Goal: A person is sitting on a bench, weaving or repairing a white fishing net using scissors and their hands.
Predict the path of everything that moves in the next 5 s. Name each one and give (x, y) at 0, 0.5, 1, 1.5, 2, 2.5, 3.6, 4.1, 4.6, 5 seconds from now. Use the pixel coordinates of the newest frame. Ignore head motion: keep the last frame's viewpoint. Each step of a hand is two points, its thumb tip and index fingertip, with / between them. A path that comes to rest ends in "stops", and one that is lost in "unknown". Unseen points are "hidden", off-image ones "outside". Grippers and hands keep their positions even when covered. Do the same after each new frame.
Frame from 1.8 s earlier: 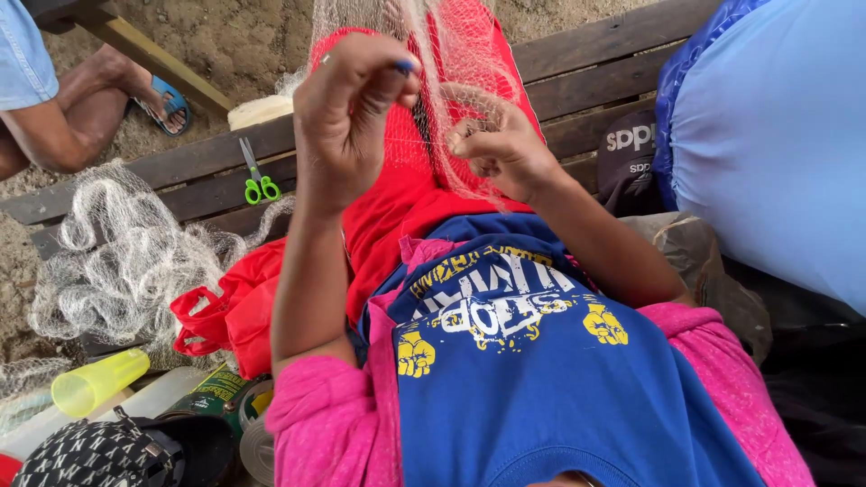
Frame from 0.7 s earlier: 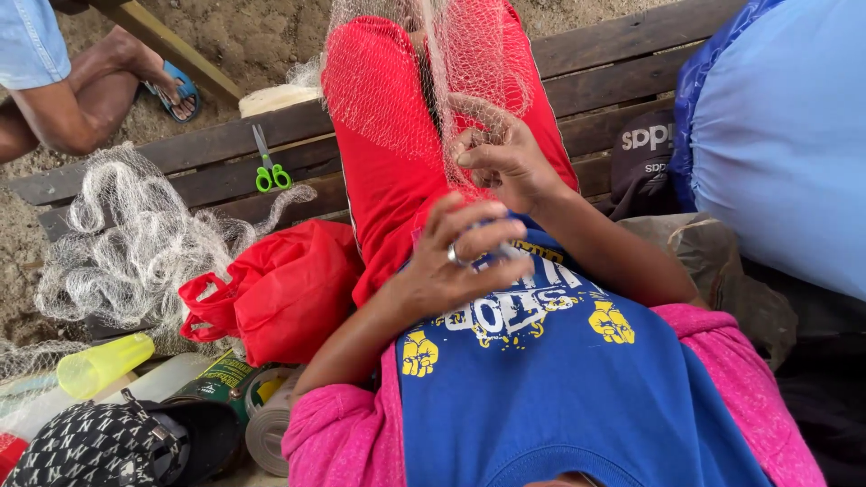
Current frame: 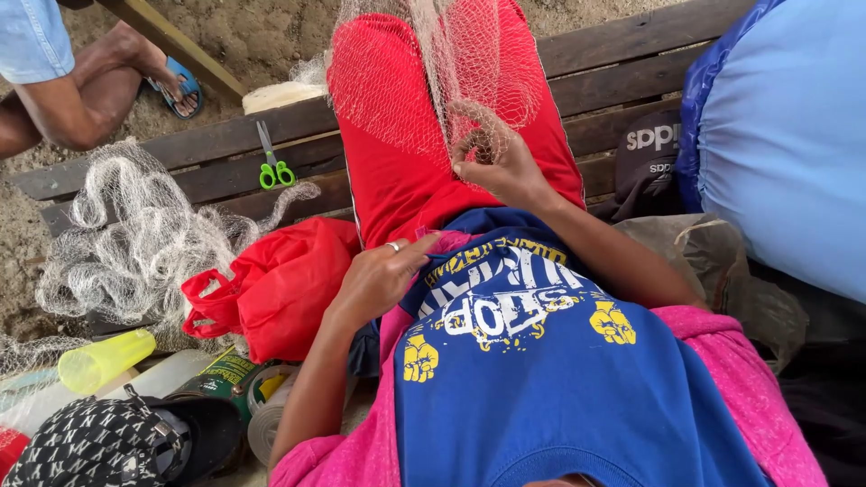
white fishing net: (447, 74) (436, 82) (439, 82) (441, 83) (446, 85) (451, 85) (460, 82) stops
blue netting needle: hidden hidden hidden hidden hidden hidden (449, 187) (454, 180) (483, 173) (473, 170)
left hand: (420, 258)/(436, 236) (443, 288)/(474, 276) (431, 273)/(466, 256) (427, 272)/(460, 252) (436, 276)/(469, 256) (434, 274)/(463, 258) (433, 200)/(447, 181) (441, 185)/(454, 174) (470, 174)/(475, 174) (485, 177)/(484, 162)
right hand: (457, 170)/(452, 99) (444, 210)/(426, 139) (447, 194)/(437, 136) (452, 185)/(443, 133) (463, 188)/(451, 132) (466, 177)/(472, 110) (475, 179)/(493, 106) (474, 188)/(494, 109) (475, 183)/(505, 100) (474, 176)/(512, 106)

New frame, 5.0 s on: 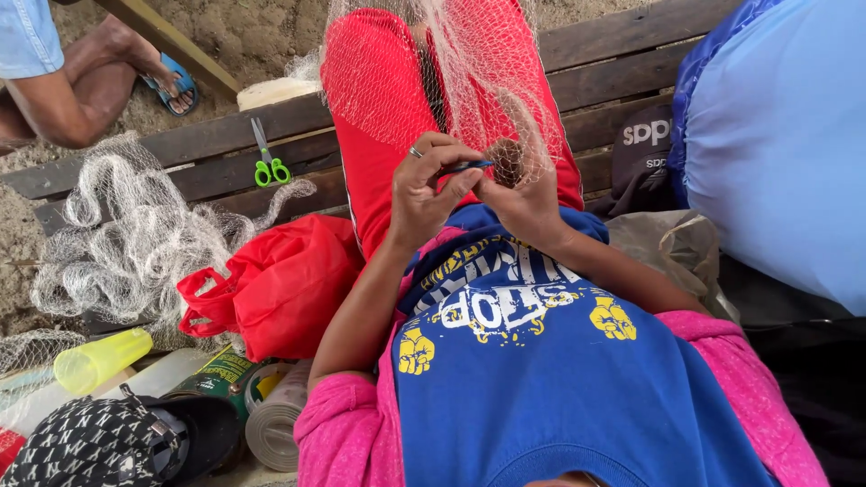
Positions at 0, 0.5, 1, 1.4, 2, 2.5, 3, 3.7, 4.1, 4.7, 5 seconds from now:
white fishing net: (457, 74) (441, 71) (446, 74) (440, 77) (452, 68) (418, 72) (401, 74) (451, 78) (460, 72) stops
blue netting needle: (467, 165) (499, 170) (448, 164) (402, 234) (368, 237) hidden hidden (448, 179) (453, 167) (485, 160) (478, 157)
left hand: (479, 172)/(478, 157) (473, 140)/(458, 143) (428, 152)/(441, 156) (490, 253)/(497, 263) (359, 249)/(369, 220) (364, 286)/(393, 280) (366, 273)/(404, 261) (438, 188)/(446, 174) (440, 173)/(446, 163) (470, 171)/(467, 162) (473, 204)/(487, 164)
right hand: (468, 171)/(506, 100) (455, 170)/(478, 99) (475, 159)/(463, 101) (463, 166)/(455, 104) (473, 123)/(488, 61) (422, 174)/(425, 102) (407, 164)/(410, 105) (469, 177)/(488, 108) (472, 169)/(497, 96) (473, 164)/(502, 88) (489, 157)/(498, 93)

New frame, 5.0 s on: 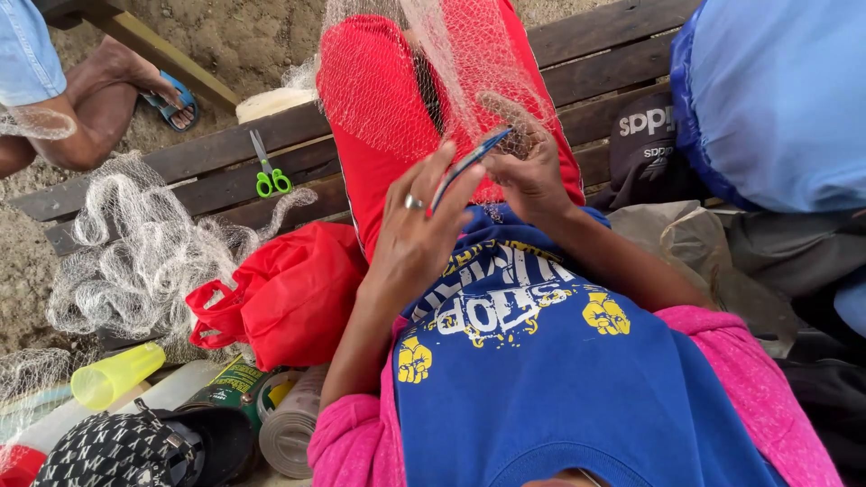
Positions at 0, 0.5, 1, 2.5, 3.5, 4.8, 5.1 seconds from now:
white fishing net: (449, 74) (453, 73) (455, 61) (438, 77) (412, 82) (376, 93) (379, 99)
blue netting needle: (468, 161) (486, 159) (464, 134) (402, 214) (369, 245) hidden hidden
left hand: (466, 208)/(476, 168) (486, 161)/(472, 162) (432, 118)/(438, 102) (489, 220)/(505, 226) (375, 253)/(377, 221) (391, 259)/(411, 237) (392, 257)/(413, 237)
right hand: (479, 160)/(486, 95) (477, 171)/(506, 103) (456, 165)/(463, 97) (462, 182)/(451, 114) (428, 159)/(425, 103) (388, 187)/(386, 140) (397, 187)/(386, 137)

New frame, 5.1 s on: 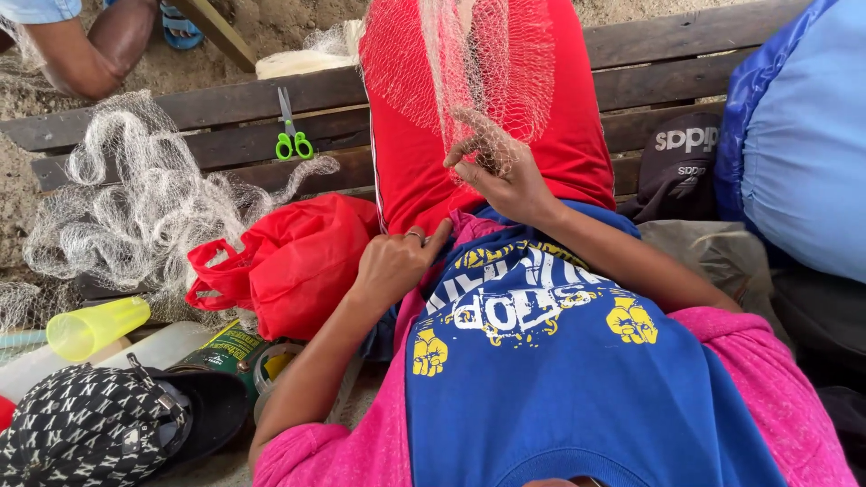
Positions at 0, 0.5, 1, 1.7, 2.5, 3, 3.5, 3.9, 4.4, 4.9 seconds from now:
white fishing net: (453, 70) (466, 67) (498, 68) (521, 67) (524, 62) (528, 59) (525, 55) stops
blue netting needle: hidden hidden (412, 157) (506, 150) (461, 238) (520, 129) (515, 127) (513, 123) (527, 132) (558, 148)
left hand: (424, 240)/(448, 222) (419, 242)/(454, 223) (414, 175)/(415, 142) (488, 155)/(499, 142) (478, 252)/(503, 260) (490, 118)/(506, 125) (499, 117)/(507, 124) (489, 118)/(509, 130) (516, 120)/(525, 123) (556, 154)/(568, 144)
right hand: (453, 166)/(453, 112) (461, 146)/(476, 91) (517, 145)/(528, 94) (527, 147)/(532, 127) (558, 124)/(558, 124) (554, 129)/(549, 128) (545, 139)/(541, 136) (514, 148)/(530, 133) (539, 137)/(535, 133) (549, 128)/(540, 126)

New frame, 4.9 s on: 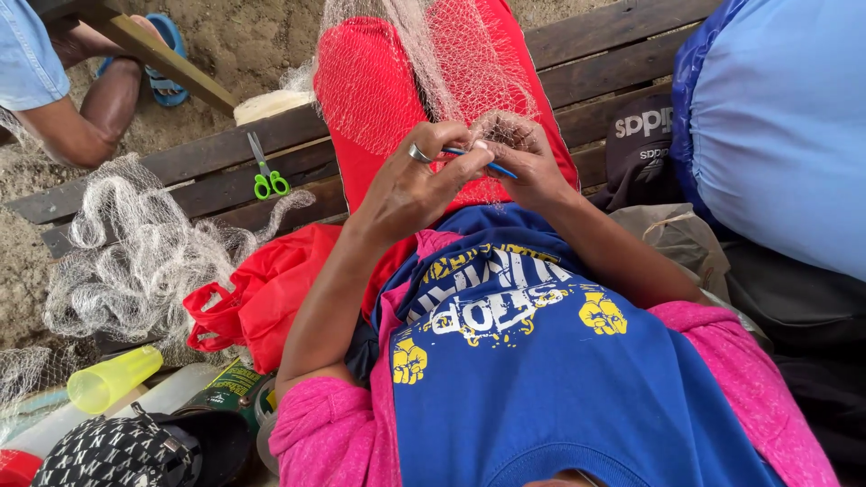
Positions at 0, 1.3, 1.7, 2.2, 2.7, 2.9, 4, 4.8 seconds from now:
blue netting needle: (476, 160) hidden hidden hidden hidden hidden (413, 139) (437, 145)
left hand: (476, 166)/(484, 156) (418, 252)/(427, 227) (435, 267)/(453, 248) (441, 265)/(463, 246) (450, 255)/(469, 239) (449, 251)/(468, 233) (440, 123)/(440, 142) (438, 135)/(443, 155)
right hand: (474, 140)/(469, 138) (456, 127)/(446, 138) (454, 143)/(449, 155) (438, 164)/(445, 149) (450, 145)/(457, 121) (451, 148)/(455, 117) (492, 135)/(485, 138) (487, 140)/(478, 141)

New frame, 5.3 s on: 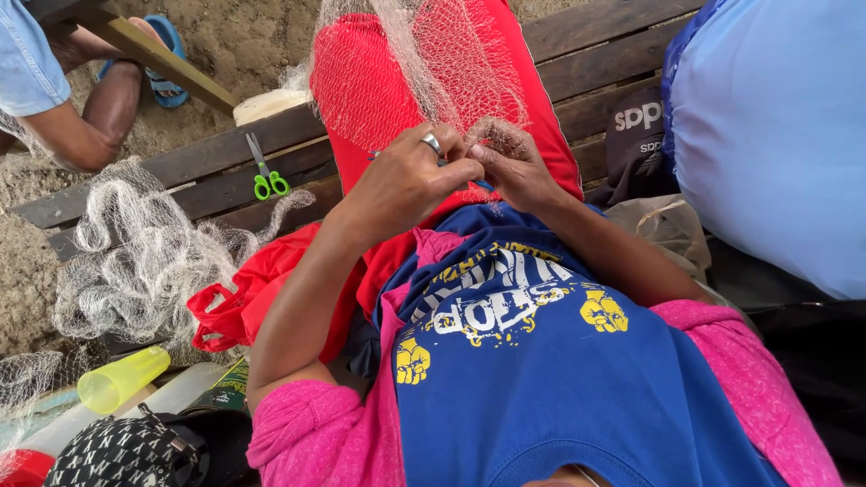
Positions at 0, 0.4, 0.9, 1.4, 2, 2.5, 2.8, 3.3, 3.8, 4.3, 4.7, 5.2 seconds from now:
white fishing net: (426, 74) (437, 78) (439, 71) (440, 79) (449, 77) (471, 66) (459, 67) (457, 69) (454, 71) (450, 74) stops
blue netting needle: (444, 164) (557, 259) (717, 367) (831, 449) (816, 447) (794, 443) (790, 444) (786, 434) (787, 431) stops
left hand: (466, 172)/(466, 174) (583, 274)/(581, 278) (699, 351)/(727, 351) (792, 426)/(847, 435) (778, 423)/(833, 434) (762, 423)/(811, 431) (758, 430)/(810, 438) (759, 429)/(807, 434) (765, 432)/(810, 435) (768, 430)/(810, 438) stops
right hand: (473, 146)/(464, 151) (482, 126)/(476, 136) (499, 109)/(493, 116) (499, 107)/(494, 111) (525, 112)/(525, 97) (567, 83)/(585, 81) (550, 103)/(555, 91) (547, 101)/(549, 83) (535, 113)/(536, 83) (512, 132)/(509, 102) (510, 136)/(509, 98) (496, 146)/(498, 105)

